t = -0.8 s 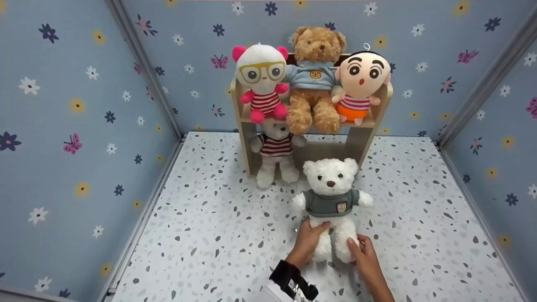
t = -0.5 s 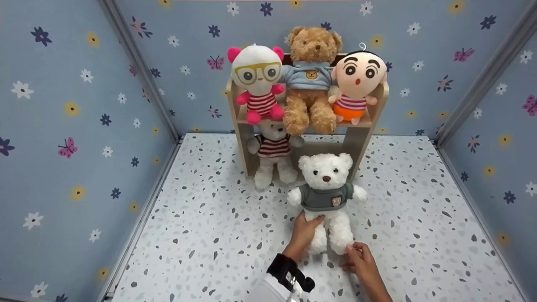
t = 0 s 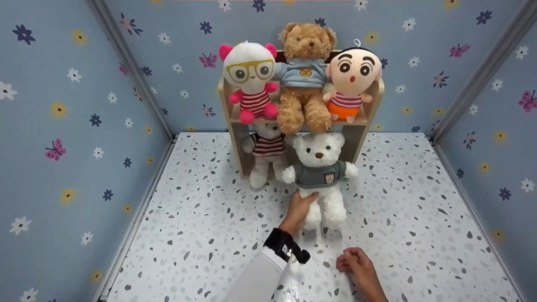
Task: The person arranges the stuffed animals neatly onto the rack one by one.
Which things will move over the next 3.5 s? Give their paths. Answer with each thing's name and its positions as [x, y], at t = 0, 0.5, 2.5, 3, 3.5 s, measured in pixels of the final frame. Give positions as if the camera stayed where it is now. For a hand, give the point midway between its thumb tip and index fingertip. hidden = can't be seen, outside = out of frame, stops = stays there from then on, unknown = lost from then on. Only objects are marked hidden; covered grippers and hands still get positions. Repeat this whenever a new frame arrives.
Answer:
white teddy bear in gray-green sweater: [319, 176] [323, 167] hidden [319, 145] [319, 146]

